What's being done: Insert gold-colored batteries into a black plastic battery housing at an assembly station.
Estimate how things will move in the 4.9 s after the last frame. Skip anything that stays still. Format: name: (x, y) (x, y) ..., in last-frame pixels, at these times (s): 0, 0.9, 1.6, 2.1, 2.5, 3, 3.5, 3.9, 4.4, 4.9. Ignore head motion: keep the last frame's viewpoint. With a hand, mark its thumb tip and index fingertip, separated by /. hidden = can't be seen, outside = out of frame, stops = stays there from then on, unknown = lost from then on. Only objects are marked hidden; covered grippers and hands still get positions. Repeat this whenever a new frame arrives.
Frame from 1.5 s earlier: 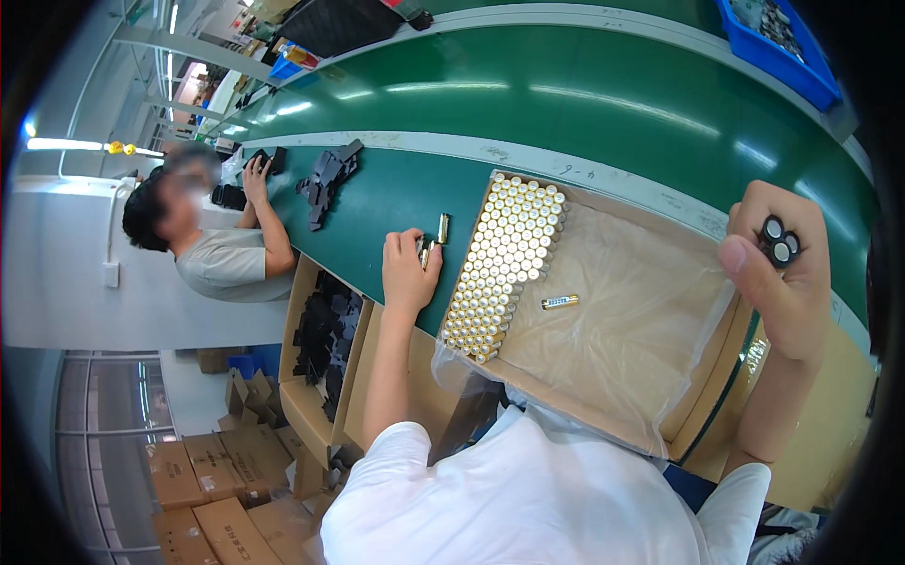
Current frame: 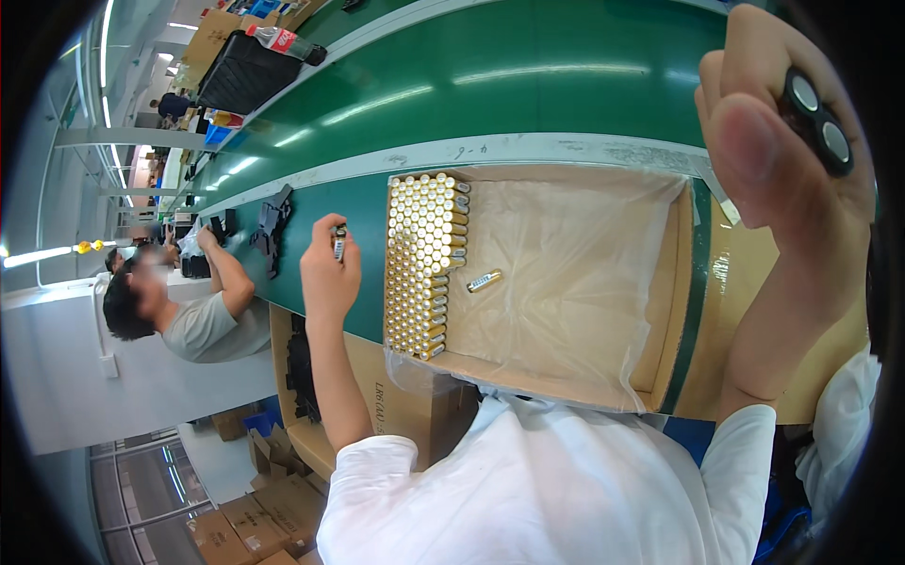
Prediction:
bunch of three gold batteries: (817, 121) (778, 79) (754, 92) (741, 105) (717, 111) (715, 126) (724, 156) (697, 128) (664, 126) (667, 129)
handful of gold batteries: hidden hidden hidden (315, 280) (333, 244) (384, 242) (560, 242) hidden hidden hidden
gold AA battery: (484, 281) hidden (580, 248) (590, 256) stops
left hand: (358, 247)/(351, 221) (546, 252)/(549, 214) (548, 261)/(547, 247) (468, 238)/(463, 222) (341, 233)/(331, 230) (353, 235)/(351, 231) (578, 235)/(574, 209) (512, 293)/(511, 258) (491, 275)/(497, 253) (544, 222)/(547, 209)
right hand: (708, 133)/(749, 153) (670, 104)/(707, 119) (648, 113)/(686, 127) (641, 132)/(678, 137) (627, 141)/(669, 143) (634, 154)/(675, 153) (637, 198)/(675, 186) (630, 174)/(659, 165) (611, 168)/(629, 158) (613, 153)/(634, 144)

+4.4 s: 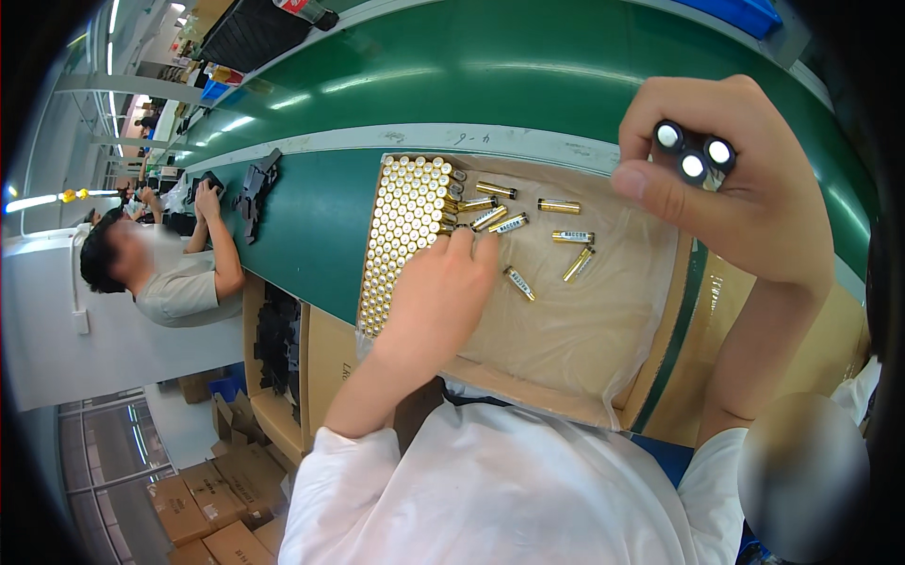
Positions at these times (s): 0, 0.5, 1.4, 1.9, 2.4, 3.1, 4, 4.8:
bunch of three gold batteries: (694, 154) (697, 158) (668, 154) (656, 153) (663, 156) (660, 161) (678, 150) (673, 148)
gold AA battery: (578, 263) (578, 263) (578, 263) (600, 259) hidden hidden hidden hidden
left hand: (476, 270)/(485, 248) (539, 223)/(543, 210) (568, 232)/(570, 208) (582, 257)/(600, 228) (647, 233)/(671, 208) (645, 242)/(654, 222) (326, 243)/(309, 234) (308, 232)/(306, 216)
right hand: (630, 186)/(651, 180) (637, 172)/(661, 166) (621, 172)/(632, 174) (622, 171)/(635, 169) (618, 177)/(633, 174) (620, 187)/(637, 182) (625, 174)/(644, 172) (622, 166)/(644, 162)

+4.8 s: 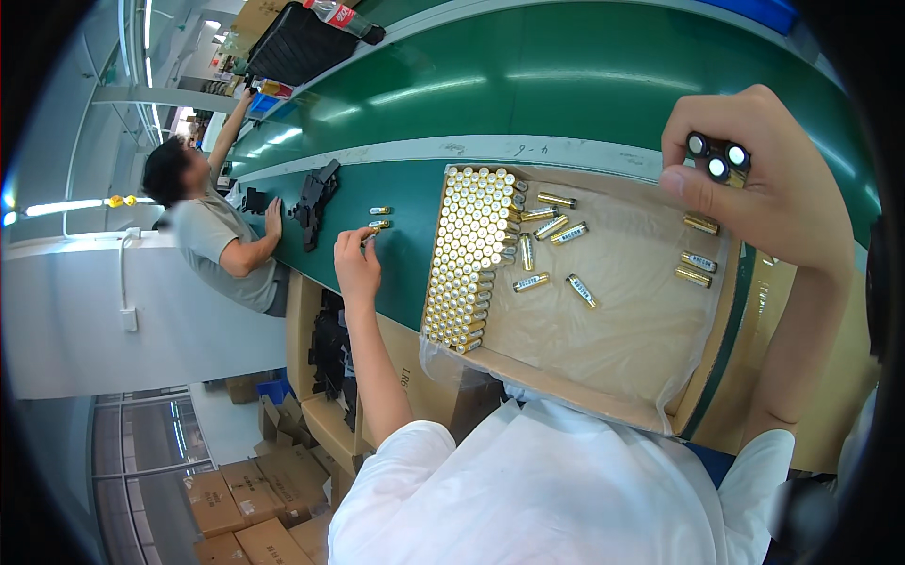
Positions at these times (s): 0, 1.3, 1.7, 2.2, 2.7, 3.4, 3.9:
bunch of three gold batteries: (718, 157) (689, 149) (667, 145) (666, 140) (665, 140) (651, 138) (659, 145)
left hand: (369, 241)/(367, 225) (569, 292)/(607, 275) (619, 274)/(642, 259) (612, 269)/(657, 300) (618, 310)/(669, 317) (634, 308)/(663, 304) (672, 286)/(690, 263)
right hand: (675, 176)/(694, 172) (669, 174)/(682, 169) (671, 175)/(656, 149) (667, 160)/(666, 148) (680, 168)/(662, 149) (674, 183)/(648, 149) (677, 180)/(660, 155)

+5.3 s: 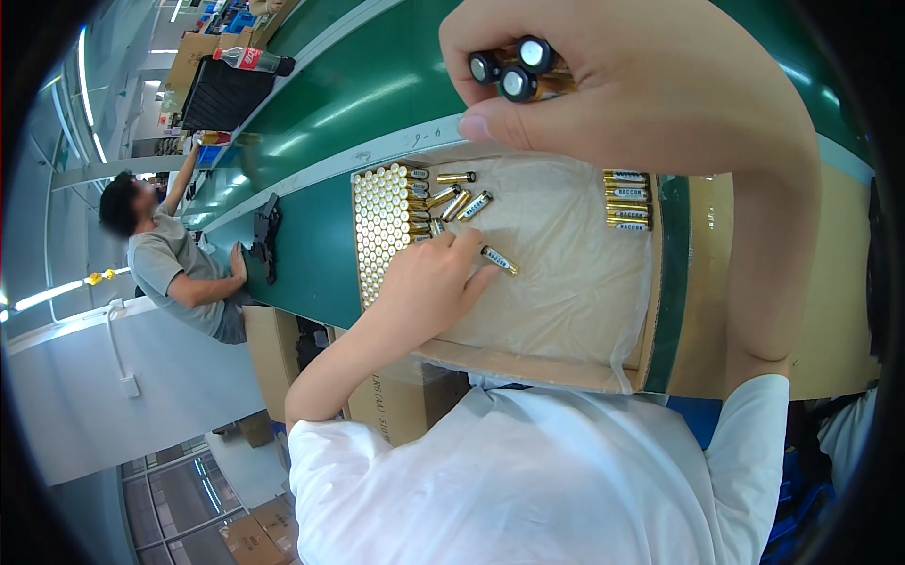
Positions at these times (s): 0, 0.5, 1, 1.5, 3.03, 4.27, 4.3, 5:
bunch of three gold batteries: (515, 69) (505, 79) (507, 21) outside hidden outside outside outside
black plastic battery housing: hidden hidden hidden hidden (719, 18) (655, 11) (652, 10) (598, 11)
gold AA battery: (499, 260) (606, 255) hidden hidden hidden hidden hidden hidden
left hand: (476, 269)/(462, 257) (576, 270)/(586, 258) (614, 182)/(610, 173) unknown
right hand: (463, 103)/(504, 100) (473, 111)/(515, 107) (510, 48)/(521, 32) outside (749, 26)/(747, 39) outside outside outside

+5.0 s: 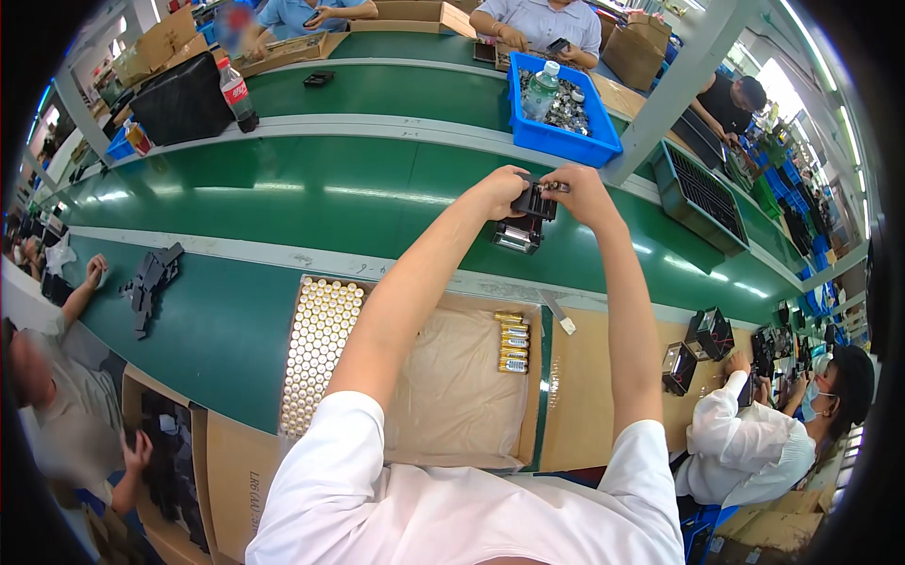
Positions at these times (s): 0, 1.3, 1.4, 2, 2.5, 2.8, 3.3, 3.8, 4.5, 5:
bunch of three gold batteries: (553, 186) (462, 177) (452, 172) (414, 172) (382, 174) (359, 172) hidden hidden hidden hidden
black plastic battery housing: (525, 218) (446, 207) (440, 201) (408, 197) (375, 191) (356, 190) (343, 181) (289, 173) (229, 226) (229, 226)
left hand: (525, 184)/(529, 174) (466, 181)/(449, 156) (455, 184)/(440, 154) (406, 173)/(399, 159) (372, 169)/(367, 167) (339, 175)/(331, 179) (350, 192)/(321, 174) (342, 195)/(354, 155) (364, 354)/(359, 335) (416, 367)/(405, 362)
right hand: (549, 188)/(544, 177) (468, 176)/(474, 180) (465, 164)/(468, 169) (420, 165)/(421, 154) (399, 166)/(393, 162) (373, 160)/(363, 159) (363, 162)/(356, 159) (420, 330)/(415, 321) (418, 340)/(415, 330) (442, 349)/(437, 343)

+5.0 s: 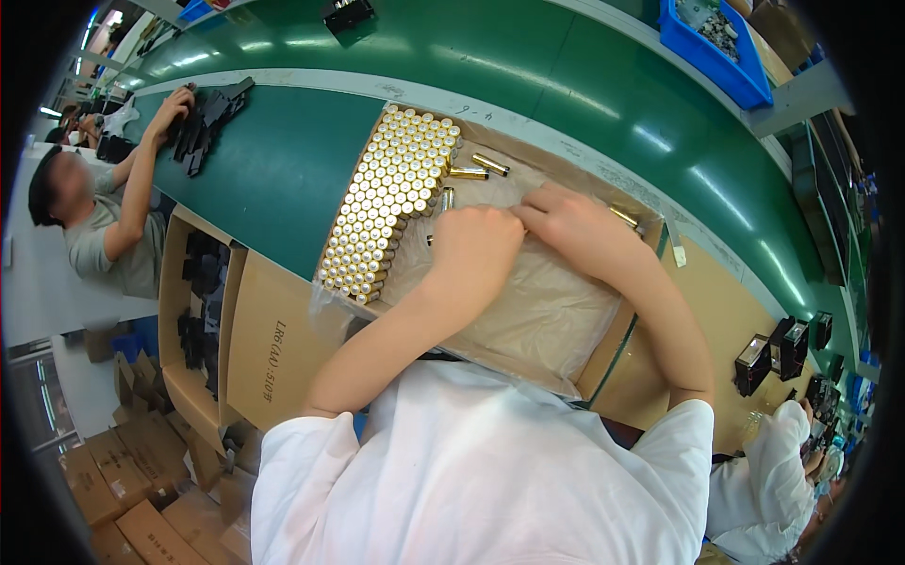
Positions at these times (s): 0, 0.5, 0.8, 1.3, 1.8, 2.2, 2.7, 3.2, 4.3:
gold AA battery: (489, 164) (489, 164) (479, 159) (521, 204) hidden hidden hidden hidden hidden
gold AA battery: (468, 174) (468, 174) (468, 173) (508, 206) hidden hidden hidden hidden hidden
gold AA battery: (448, 199) (448, 199) (448, 199) (448, 199) (448, 199) (448, 199) (448, 199) (465, 195) (705, 292)
left hand: (499, 239)/(487, 231) (519, 250)/(510, 227) (509, 244)/(509, 228) (500, 265)/(503, 258) (511, 294)/(520, 284) (560, 311)/(568, 302) (484, 318)/(486, 311) (451, 264)/(449, 255) (591, 325)/(586, 312)
right hand: (537, 228)/(532, 219) (543, 221)/(527, 206) (507, 183)/(500, 171) (533, 211)/(533, 201) (571, 300)/(572, 291) (604, 314)/(601, 304) (508, 261)/(503, 250) (495, 215)/(496, 204) (694, 289)/(673, 272)

